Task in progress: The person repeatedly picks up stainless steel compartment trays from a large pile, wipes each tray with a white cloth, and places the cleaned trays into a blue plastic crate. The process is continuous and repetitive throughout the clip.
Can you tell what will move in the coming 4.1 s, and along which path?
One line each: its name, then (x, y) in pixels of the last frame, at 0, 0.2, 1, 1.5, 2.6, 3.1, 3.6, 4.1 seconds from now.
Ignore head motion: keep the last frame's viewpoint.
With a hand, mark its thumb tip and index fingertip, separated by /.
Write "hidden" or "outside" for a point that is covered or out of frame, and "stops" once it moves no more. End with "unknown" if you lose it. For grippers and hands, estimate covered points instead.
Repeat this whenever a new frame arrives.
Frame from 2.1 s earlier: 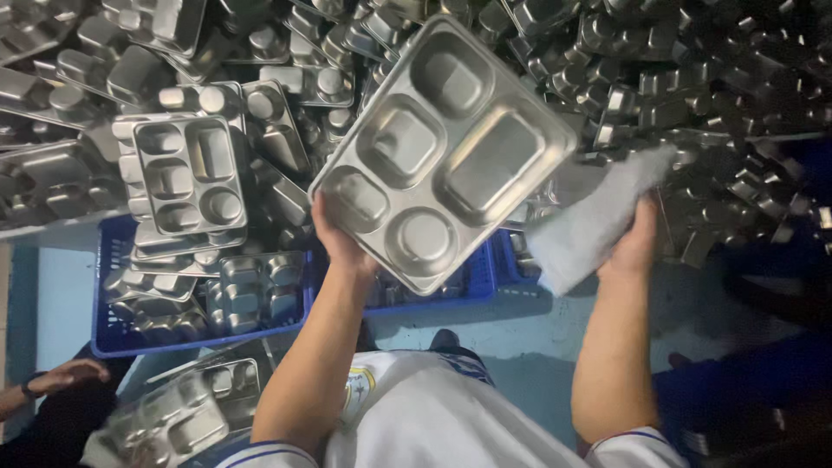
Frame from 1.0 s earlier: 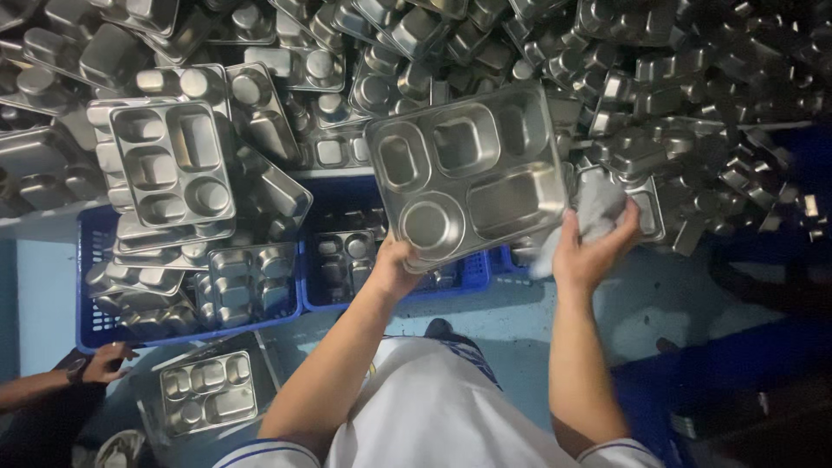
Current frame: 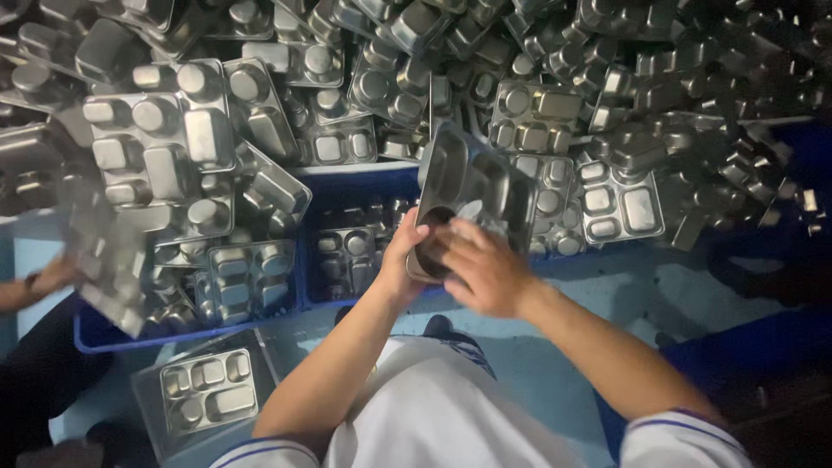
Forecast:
steel compartment tray: (473, 202) (467, 209) (452, 199) (441, 200) (443, 177) (427, 194) (434, 217) (444, 201)
white cloth: (471, 224) (464, 224) (452, 238) (440, 311) (391, 280) (447, 227) (480, 229) (424, 225)
left hand: (423, 228)/(433, 207) (424, 242)/(434, 218) (409, 242)/(420, 210) (400, 243)/(408, 209) (379, 239)/(385, 194) (351, 238)/(386, 217) (372, 264)/(397, 216) (385, 232)/(404, 195)
right hand: (445, 286)/(444, 258) (457, 302)/(455, 275) (426, 293)/(416, 249) (411, 302)/(402, 254) (417, 252)/(405, 223) (433, 242)/(446, 212) (467, 191)/(480, 172) (411, 279)/(418, 220)

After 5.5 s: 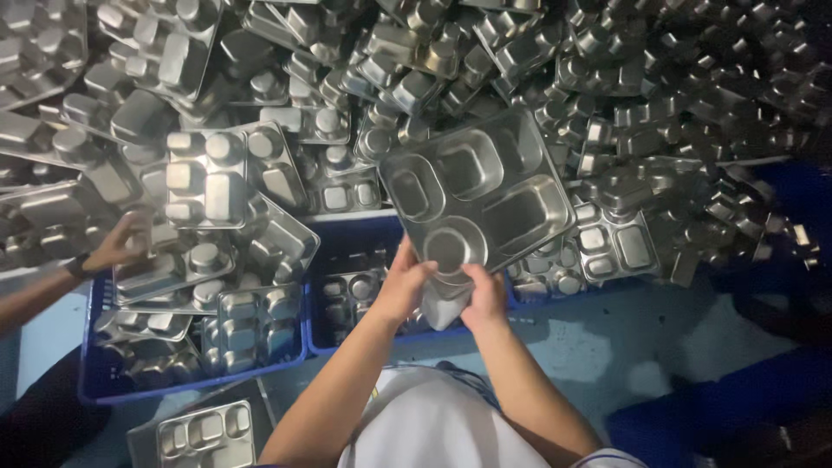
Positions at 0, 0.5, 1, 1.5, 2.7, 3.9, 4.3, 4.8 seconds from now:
steel compartment tray: (477, 192) (494, 193) (478, 219) (474, 209) (435, 222) (423, 186) (450, 266) (425, 278)
white cloth: (445, 302) (447, 296) (551, 184) (489, 319) (417, 271) (532, 264) (448, 214) (500, 247)
left hand: (431, 264)/(417, 222) (441, 238)/(440, 256) (414, 251)/(437, 274) (445, 261)/(417, 220) (391, 265)/(397, 235) (339, 256)/(356, 214) (414, 272)/(395, 205) (367, 263)/(346, 194)
right hand: (466, 265)/(469, 248) (487, 236)/(479, 223) (535, 191)/(540, 174) (505, 255)/(501, 242) (400, 302)/(396, 276) (551, 256)/(559, 236) (424, 262)/(417, 250) (498, 226)/(493, 213)

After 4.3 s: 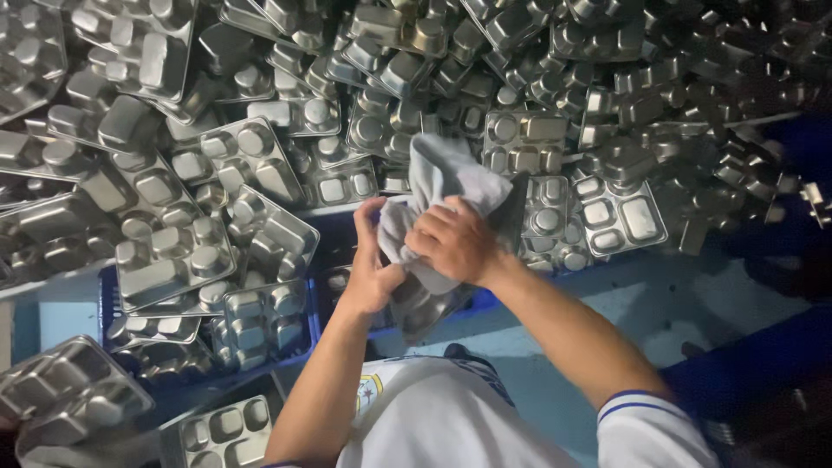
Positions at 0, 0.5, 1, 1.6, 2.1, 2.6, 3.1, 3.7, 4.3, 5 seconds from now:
steel compartment tray: (449, 254) (425, 266) (388, 283) (326, 382) (263, 418) (210, 438) stops
white cloth: (439, 202) (499, 231) (428, 292) (358, 343) (299, 407) (286, 389) (372, 315) (407, 291) (409, 289) (410, 333)
left hand: (406, 263)/(384, 195) (359, 257)/(334, 186) (304, 283)/(264, 275) (233, 457)/(217, 434) (274, 465)/outside (273, 395)/(290, 380) (361, 321)/(362, 311) (410, 303)/(408, 299) (418, 314)/(418, 301) (377, 280)/(364, 259)
right hand: (417, 252)/(409, 240) (496, 210)/(490, 196) (437, 277)/(431, 276) (331, 321)/(327, 317) (280, 389)/(284, 375) (283, 363)/(270, 373) (384, 317)/(366, 296) (421, 294)/(419, 288) (431, 305)/(421, 310) (430, 335)/(419, 338)

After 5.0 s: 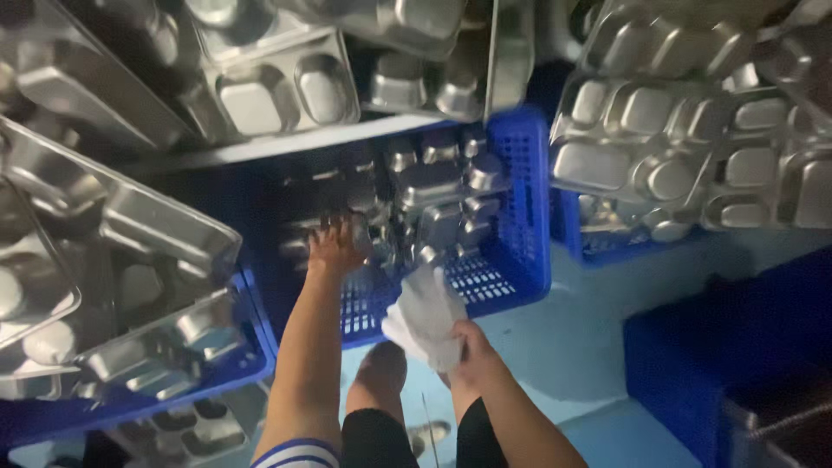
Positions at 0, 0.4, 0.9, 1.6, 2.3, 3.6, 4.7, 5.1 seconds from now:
white cloth: (425, 319) (417, 353) (526, 311) outside hidden hidden outside outside
steel compartment tray: (331, 244) (334, 273) (489, 406) hidden hidden hidden hidden hidden
left hand: (372, 246)/(347, 208) (383, 285)/(380, 272) outside/(463, 363) unknown
right hand: (455, 330)/(437, 320) (446, 346)/(424, 341) (495, 411)/(487, 338) outside unknown

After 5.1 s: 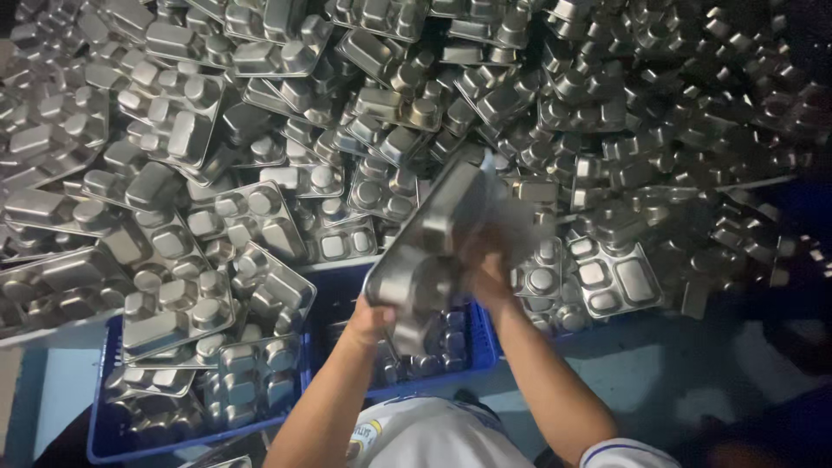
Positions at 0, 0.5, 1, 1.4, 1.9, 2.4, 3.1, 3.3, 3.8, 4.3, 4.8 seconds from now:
white cloth: (501, 214) (467, 281) (499, 254) (431, 333) (432, 258) (419, 262) (447, 214) (431, 263) (445, 336) (435, 306) (433, 317)
steel compartment tray: (435, 247) (399, 252) (417, 254) (433, 272) (425, 268) (415, 268) (428, 280) (404, 276) (359, 249) (391, 247) (391, 253)
left hand: (387, 312)/(409, 252) (432, 351)/(437, 285) (370, 294)/(384, 255) (393, 307)/(395, 250) (393, 295)/(396, 249) (381, 301)/(381, 252) (382, 316)/(391, 261) (363, 306)/(370, 259) (332, 292)/(340, 264) (359, 287)/(358, 245) (363, 299)/(363, 257)
right hand: (462, 257)/(464, 247) (457, 276)/(458, 266) (476, 258)/(489, 244) (424, 320)/(413, 315) (399, 333)/(393, 284) (387, 340)/(389, 300) (429, 271)/(441, 241) (418, 296)/(424, 268) (440, 319)/(437, 293) (400, 350)/(381, 328) (433, 318)/(436, 274)

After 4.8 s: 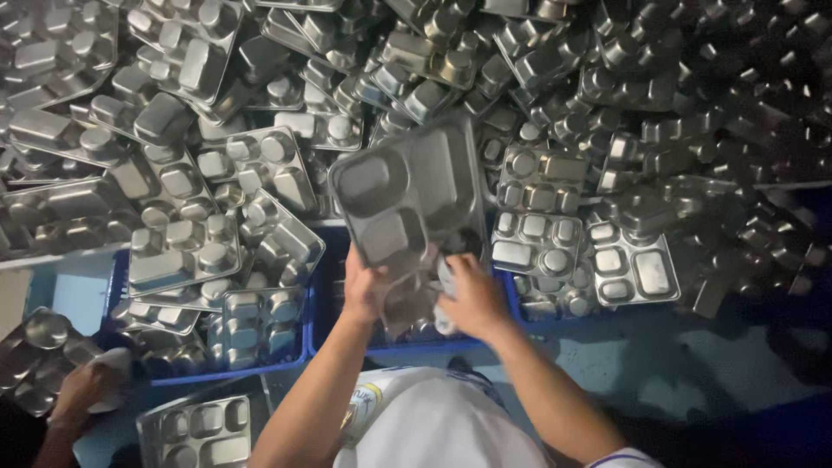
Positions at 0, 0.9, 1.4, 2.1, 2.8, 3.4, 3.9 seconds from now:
white cloth: (449, 292) (389, 330) (362, 389) (292, 389) (304, 406) (282, 382) (351, 344)
steel compartment tray: (411, 221) (338, 301) (318, 408) (323, 461) (264, 415) (210, 439) (210, 439)
left hand: (379, 269)/(382, 223) (304, 341)/(290, 314) (249, 456)/(264, 445) outside outside (274, 396)/(264, 386) (339, 357)/(343, 346)
right hand: (448, 294)/(456, 248) (384, 333)/(384, 320) (340, 394)/(342, 395) (272, 398)/(270, 374) (284, 396)/(302, 390) (277, 373)/(272, 368) (378, 338)/(380, 339)

